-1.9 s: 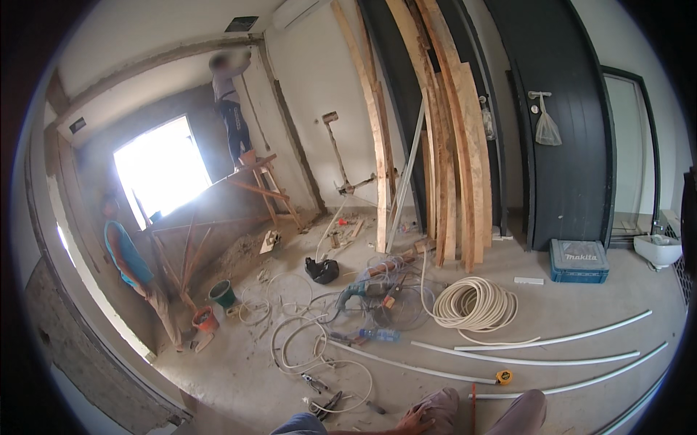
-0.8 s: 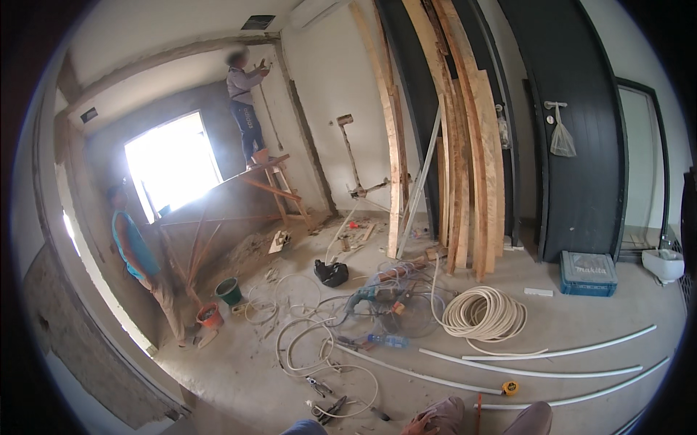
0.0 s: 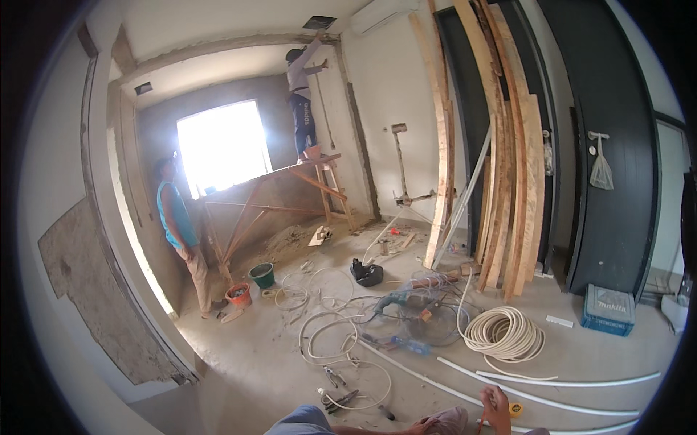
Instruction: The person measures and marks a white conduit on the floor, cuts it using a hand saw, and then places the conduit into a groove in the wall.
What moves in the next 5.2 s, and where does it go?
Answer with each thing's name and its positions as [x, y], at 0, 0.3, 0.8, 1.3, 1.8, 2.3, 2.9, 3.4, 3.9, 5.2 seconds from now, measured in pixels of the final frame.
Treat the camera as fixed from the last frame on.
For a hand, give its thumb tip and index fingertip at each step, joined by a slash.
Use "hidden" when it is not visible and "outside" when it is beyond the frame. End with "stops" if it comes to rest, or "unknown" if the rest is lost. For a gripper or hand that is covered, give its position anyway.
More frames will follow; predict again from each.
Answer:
orange hacksaw blade: [482, 414] [480, 409] [482, 418] [481, 417] [480, 418] [480, 421] [481, 420] [480, 421] [473, 430] outside
left hand: outside/[438, 422] outside/[436, 425] outside/[434, 426] outside/[433, 425] outside/[435, 424] outside/[436, 421] outside/[436, 421] outside/[434, 423] [420, 432]/[425, 418] outside/[440, 422]
right hand: [482, 398]/[485, 390] [471, 409]/[473, 406] [453, 422]/[457, 418] [459, 420]/[461, 417] [456, 424]/[460, 420] [447, 427]/[451, 421] [452, 425]/[456, 421] [452, 425]/[456, 421] [449, 415]/[451, 411] outside

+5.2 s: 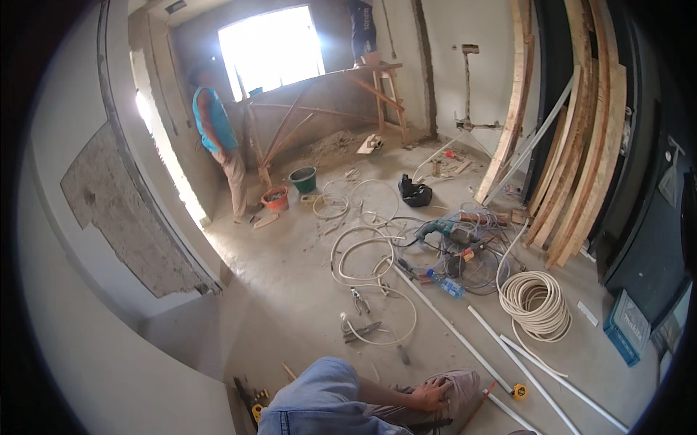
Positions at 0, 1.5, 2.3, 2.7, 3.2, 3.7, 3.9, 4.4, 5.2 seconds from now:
left hand: [448, 403]/[452, 382] [448, 400]/[450, 380] [445, 398]/[448, 379] [437, 392]/[444, 374] [439, 392]/[446, 373] [439, 392]/[445, 374] [437, 390]/[443, 371] [439, 392]/[445, 372] [537, 400]/[569, 409]

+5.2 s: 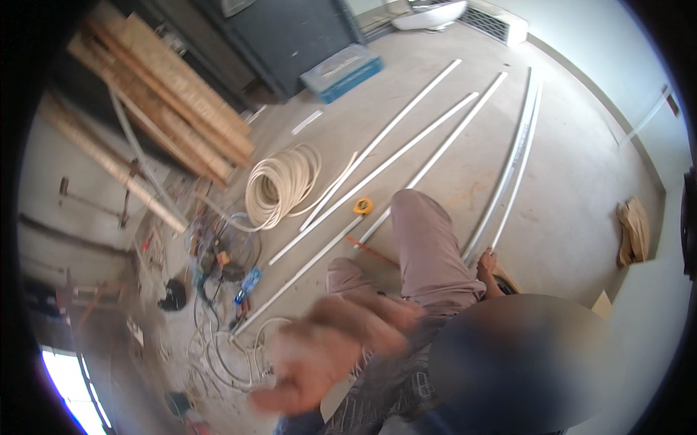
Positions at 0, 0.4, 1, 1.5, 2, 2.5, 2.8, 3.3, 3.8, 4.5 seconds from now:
single white conduit: [522, 174] [512, 169] [540, 152] [389, 139] [165, 315] [164, 346] [172, 339] [99, 305] hidden hidden
pair of white conduits: [511, 174] [511, 174] [511, 174] [511, 174] [511, 174] [500, 163] [475, 163] [510, 145] [549, 47] hidden
right hand: [492, 246]/[491, 253] [487, 242]/[478, 251] [499, 211]/[491, 220] [397, 239]/[392, 229] [465, 208]/[465, 206] [472, 242]/[484, 240] [481, 259]/[479, 263] [507, 223]/[508, 230] [562, 172]/[566, 183] unknown

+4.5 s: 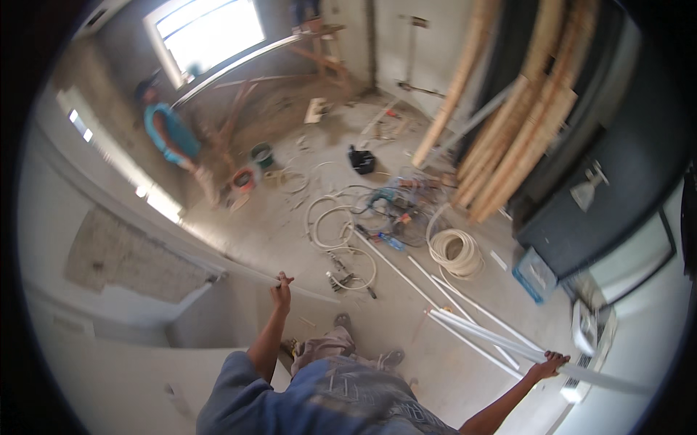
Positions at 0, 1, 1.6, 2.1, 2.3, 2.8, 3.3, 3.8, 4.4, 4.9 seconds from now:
single white conduit: [245, 272] [130, 282] [104, 230] [101, 184] [105, 167] [80, 186] [92, 180] [93, 187] [94, 217] [91, 222]
pair of white conduits: [528, 352] [265, 126] [197, 92] [138, 120] [114, 138] [83, 181] [93, 198] [94, 197] [102, 231] [93, 216]
left hand: [282, 273]/[287, 280] [207, 267]/[212, 270] [170, 212]/[174, 214] [157, 186]/[158, 187] [148, 177]/[149, 176] [114, 178]/[112, 188] [101, 174]/[99, 183] [97, 182]/[90, 190] [98, 213]/[96, 217] [95, 217]/[94, 222]
right hand: [568, 354]/[560, 355] [272, 145]/[277, 149] [198, 145]/[202, 147] [155, 157]/[155, 156] [139, 162]/[139, 163] [124, 184]/[123, 185] [124, 198]/[123, 199] [125, 209]/[122, 210] [148, 209]/[144, 211] [181, 195]/[181, 197]

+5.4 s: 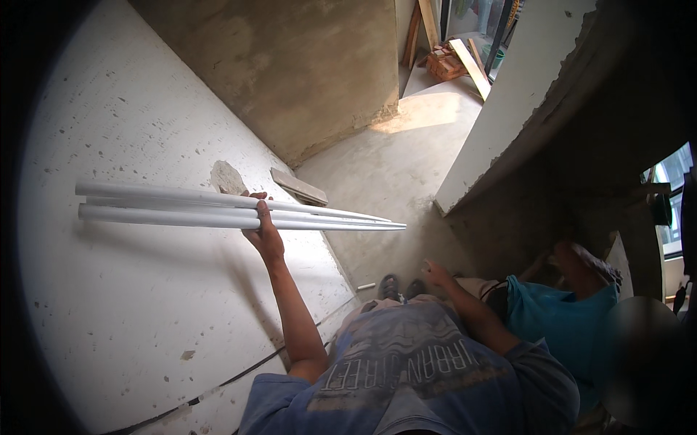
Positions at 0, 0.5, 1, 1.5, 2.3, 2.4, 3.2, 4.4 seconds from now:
single white conduit: [234, 210] [237, 209] [230, 190] [310, 254] outside outside hidden hidden
pair of white conduits: [240, 219] [241, 223] [232, 201] [306, 227] stops
left hand: [261, 202]/[250, 193] [255, 208]/[244, 199] [260, 190]/[249, 183] [256, 245]/[241, 248] unknown
right hand: [423, 271]/[426, 260] [436, 283]/[440, 273] [440, 279]/[443, 270] [417, 261]/[420, 254] [453, 213]/[451, 210] [460, 210]/[458, 207] [523, 158]/[521, 162] [563, 104]/[553, 110]

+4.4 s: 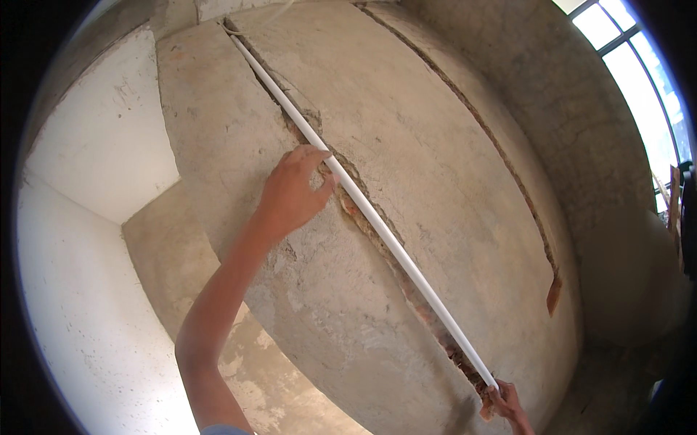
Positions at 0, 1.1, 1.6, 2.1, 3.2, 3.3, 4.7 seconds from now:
single white conduit: [365, 207] [475, 400] outside outside outside outside hidden
pair of white conduits: outside outside outside outside outside outside [564, 234]
left hand: [330, 176]/[323, 154] outside/[479, 431] outside outside outside outside [456, 428]/[469, 432]
right hand: [490, 386]/[490, 395] [499, 417]/[504, 417] outside outside outside outside [570, 282]/[577, 273]

